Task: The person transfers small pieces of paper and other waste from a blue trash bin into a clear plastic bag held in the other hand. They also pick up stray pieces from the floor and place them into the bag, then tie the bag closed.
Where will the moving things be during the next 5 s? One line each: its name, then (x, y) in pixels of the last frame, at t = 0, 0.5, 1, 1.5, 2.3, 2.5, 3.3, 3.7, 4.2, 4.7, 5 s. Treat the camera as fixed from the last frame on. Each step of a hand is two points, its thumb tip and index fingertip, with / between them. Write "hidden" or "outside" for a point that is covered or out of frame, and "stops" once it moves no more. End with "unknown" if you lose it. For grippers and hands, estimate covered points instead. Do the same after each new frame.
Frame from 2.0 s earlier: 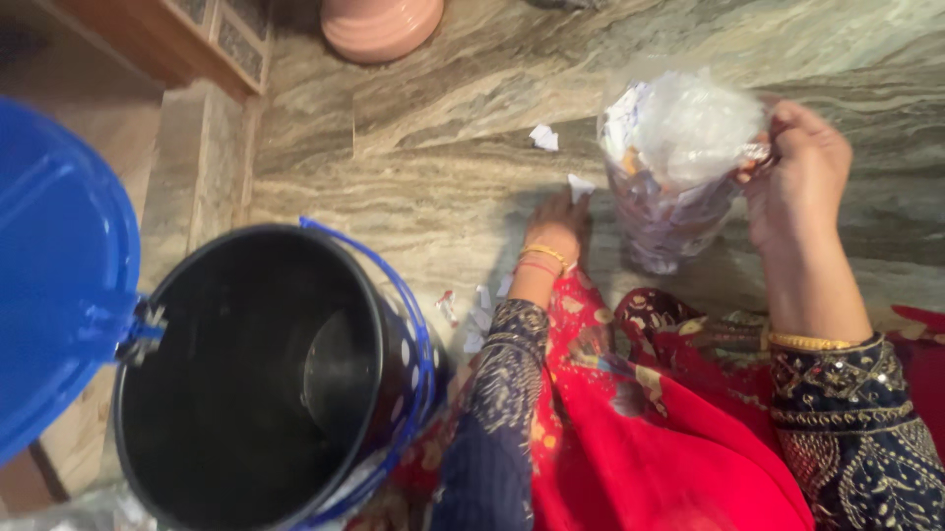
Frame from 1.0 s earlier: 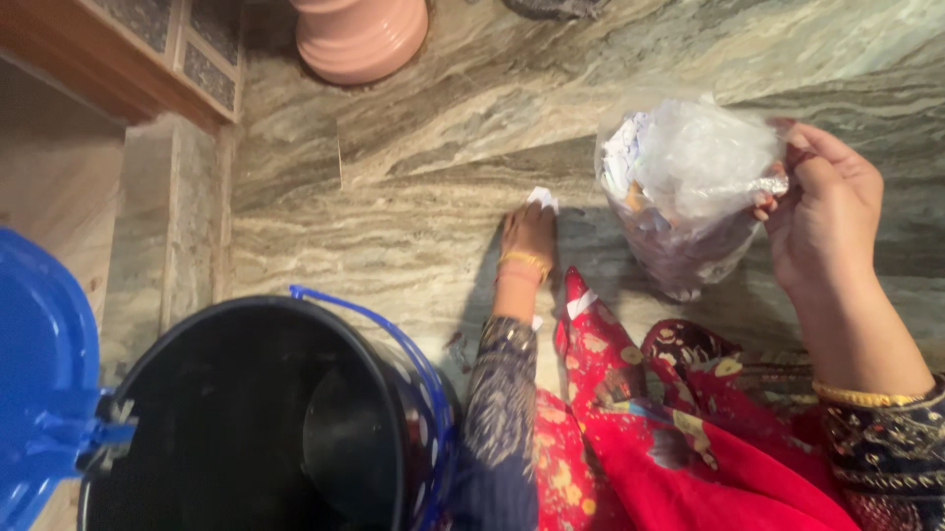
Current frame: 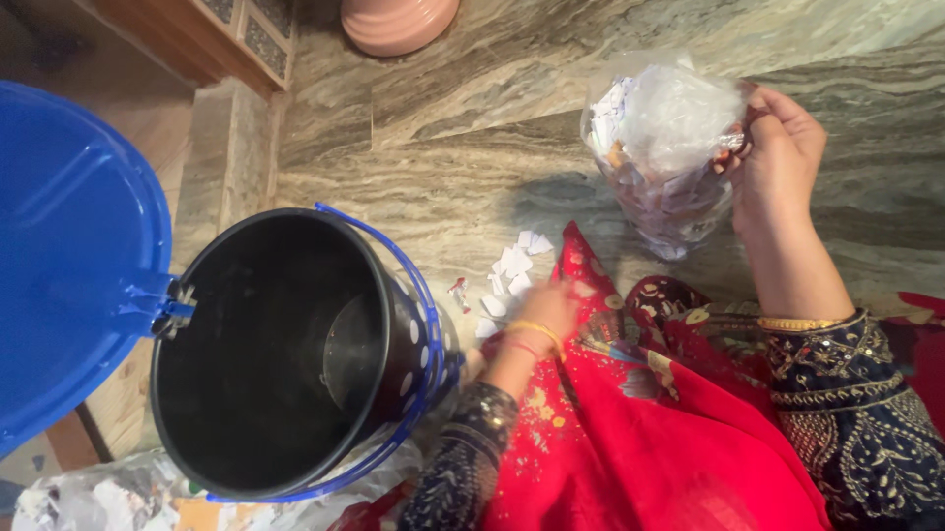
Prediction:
clear plastic bag of paper waste: (661, 165) (663, 164) (653, 165) (650, 171) (598, 198) (591, 200) (609, 203) (600, 200) (581, 198) stops
crumpled translucent plastic wad: (679, 118) (682, 116) (670, 121) (665, 135) (610, 156) (601, 160) (617, 157) (614, 156) (603, 156) stops
bunch of white paper scraps: (509, 276) (510, 268) (506, 265) (527, 239) (481, 241) (461, 180) (558, 130) (550, 139) (538, 144) stops
left hand: (573, 304)/(567, 298) (512, 323)/(518, 316) (486, 297)/(489, 290) (568, 260)/(508, 211) (487, 247)/(488, 235) (470, 199)/(464, 176) (588, 185)/(564, 156) (562, 185)/(536, 169) (502, 318)/(486, 282) (510, 262)/(516, 261) (510, 186)/(504, 146)
right hand: (752, 103)/(737, 94) (761, 113)/(748, 93) (748, 116)/(734, 96) (738, 121)/(725, 100) (690, 148)/(673, 125) (675, 146)/(655, 143) (670, 137)/(650, 139) (669, 138)/(650, 139) (662, 139)/(643, 142) stops

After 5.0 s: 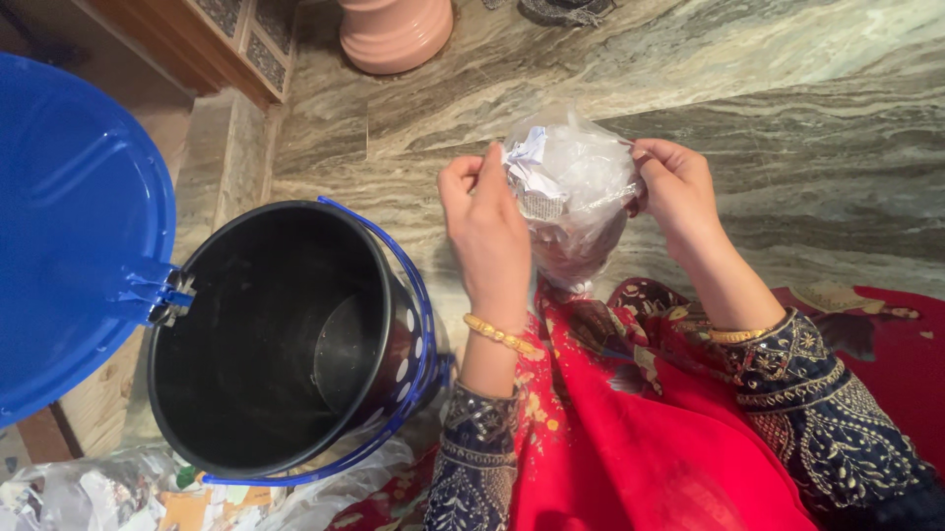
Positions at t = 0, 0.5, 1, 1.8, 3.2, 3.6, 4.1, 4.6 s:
clear plastic bag of paper waste: (570, 207) (581, 209) (554, 215) (460, 288) (473, 281) (482, 262) (485, 253) (472, 281)
black trash bin with blue lid: (278, 339) (278, 339) (278, 339) (278, 361) (254, 366) (254, 366) (254, 366) (260, 403)
crumpled translucent plastic wad: (589, 167) (596, 171) (560, 174) (443, 257) (461, 228) (481, 213) (490, 207) hidden
bunch of white paper scraps: (529, 153) (531, 156) (495, 164) hidden hidden hidden hidden hidden
left hand: (504, 187)/(499, 151) (561, 188)/(542, 218) (496, 222)/(495, 231) (421, 380)/(366, 315) (439, 257)/(424, 234) (437, 275)/(434, 267) (426, 285)/(342, 245) (436, 372)/(397, 301)
right hand: (638, 150)/(623, 151) (641, 150)/(623, 154) (618, 164)/(596, 154) (472, 265)/(459, 202) (484, 246)/(482, 193) (507, 223)/(514, 174) (516, 213)/(527, 161) (479, 239)/(455, 224)

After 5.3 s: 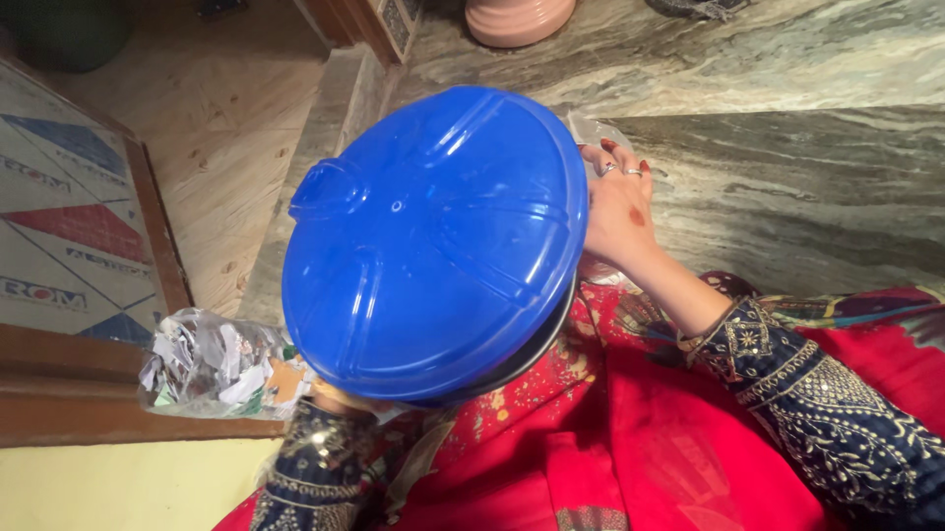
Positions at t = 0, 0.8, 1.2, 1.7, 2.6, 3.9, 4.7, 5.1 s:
clear plastic bag of paper waste: (598, 199) (569, 198) (572, 198) (569, 200) (567, 215) (571, 220) (570, 232) (565, 233)
black trash bin with blue lid: (443, 280) (403, 216) stops
crumpled translucent plastic wad: hidden hidden (566, 182) (562, 177) (551, 149) (564, 145) (538, 126) (518, 111)
left hand: (486, 274)/(457, 217) (556, 186)/(564, 156) (563, 189)/(568, 170) (553, 167)/(552, 152) (529, 135)/(509, 122) (564, 173)/(543, 121) (512, 114)/(485, 117) (486, 114)/(486, 115)
right hand: (551, 213)/(556, 190) (525, 214)/(579, 140) (528, 213)/(586, 140) (535, 214)/(563, 143) (541, 195)/(575, 114) (554, 182)/(587, 112) (548, 196)/(605, 92) (548, 188)/(583, 109)

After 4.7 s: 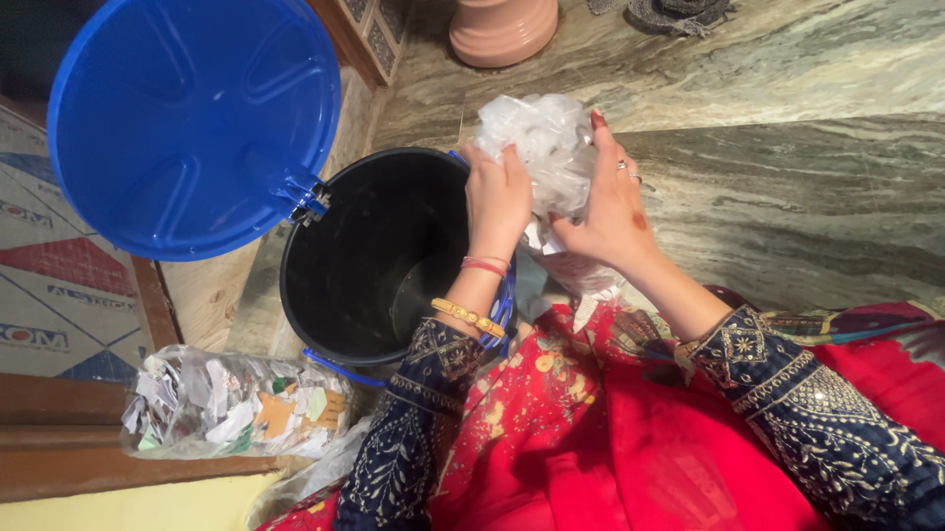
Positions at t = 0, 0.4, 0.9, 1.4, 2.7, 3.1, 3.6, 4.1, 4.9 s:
clear plastic bag of paper waste: (573, 254) (567, 254) (569, 254) (570, 247) (583, 216) stops
black trash bin with blue lid: (390, 260) (390, 260) (390, 260) (390, 260) (408, 269) (405, 275) (406, 267) (409, 262) (408, 276)
crumpled translucent plastic wad: (537, 148) (516, 133) (492, 139) (442, 134) (459, 285) (479, 299) (460, 229) (432, 264) (437, 316)
left hand: (511, 136)/(483, 140) (484, 137)/(484, 138) (441, 143)/(455, 124) (382, 147)/(387, 121) (464, 315)/(432, 273) (468, 313)/(459, 283) (458, 231)/(457, 208) (434, 267)/(428, 249) (442, 337)/(432, 334)
right hand: (549, 218)/(605, 113) (549, 210)/(583, 130) (563, 205)/(577, 145) (558, 206)/(572, 157) (513, 248)/(530, 228) (511, 254)/(527, 226) (511, 260)/(511, 194) (509, 256)/(509, 193) (512, 251)/(513, 199)

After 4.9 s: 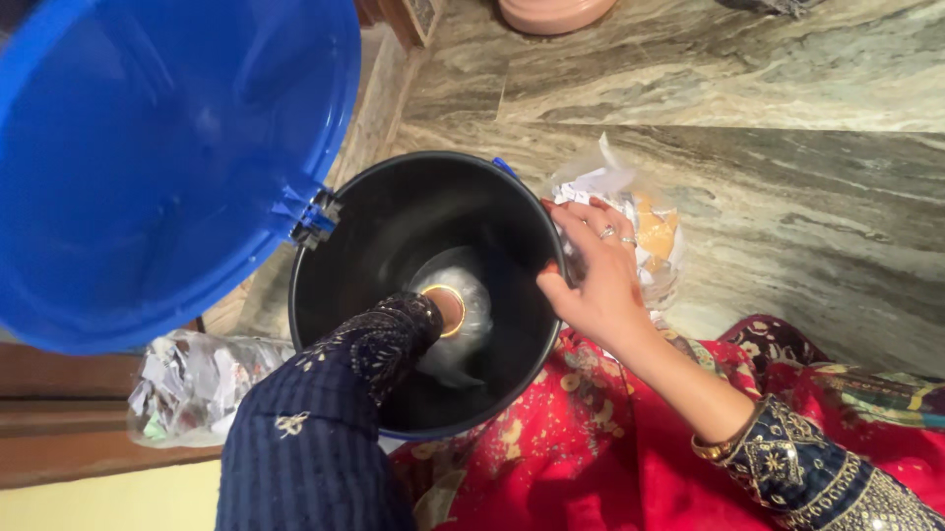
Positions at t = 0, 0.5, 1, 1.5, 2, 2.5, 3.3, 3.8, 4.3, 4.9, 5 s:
crumpled translucent plastic wad: (458, 310) (497, 291) (452, 260) (452, 326) (469, 346) (501, 254) (433, 282) (493, 276) (474, 216) (472, 266) (454, 273)
left hand: (461, 333)/(451, 328) (525, 341)/(524, 328) (449, 283)/(442, 271) (470, 293)/(468, 289) (428, 333)/(428, 331) (503, 255)/(518, 229) (432, 326)/(431, 310) (504, 291)/(514, 281) (482, 238)/(501, 229) (435, 269)/(433, 263) (429, 274)/(439, 262)
right hand: (549, 270)/(555, 210) (548, 272)/(548, 210) (549, 269)/(555, 206) (544, 263)/(554, 203) (544, 261)/(554, 206) (537, 270)/(547, 212) (547, 255)/(549, 204) (546, 255)/(546, 209) stops

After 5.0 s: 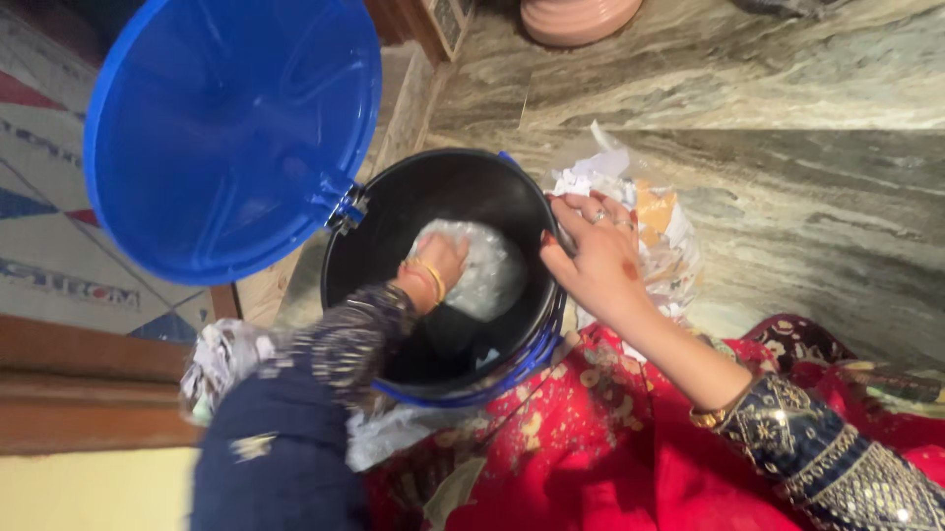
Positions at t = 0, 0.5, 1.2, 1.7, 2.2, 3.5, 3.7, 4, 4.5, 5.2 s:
clear plastic bag of paper waste: (638, 218) (638, 218) (638, 218) (638, 218) (638, 218) (638, 218) (638, 218) (629, 231) (641, 233) (682, 250)
black trash bin with blue lid: (443, 273) (461, 272) (457, 283) (447, 279) (445, 283) (451, 292) (456, 299) (448, 279) stops
crumpled translucent plastic wad: (472, 268) (507, 292) (494, 270) (453, 213) (460, 268) (464, 255) (473, 265) (474, 195) (558, 129) (681, 154)
left hand: (449, 269)/(459, 258) (524, 313)/(532, 312) (481, 289)/(501, 290) (435, 221)/(434, 216) (443, 261)/(443, 260) (483, 259)/(476, 260) (472, 274)/(486, 273) (476, 192)/(493, 183) (604, 183)/(564, 164) (676, 216)/(679, 193)
right hand: (547, 242)/(549, 200) (551, 233)/(553, 199) (544, 233)/(548, 198) (544, 234)/(545, 201) (545, 239)/(546, 206) (543, 233)/(540, 206) (548, 238)/(547, 212) (570, 255)/(571, 242) (638, 235)/(661, 204) (709, 198)/(718, 186)

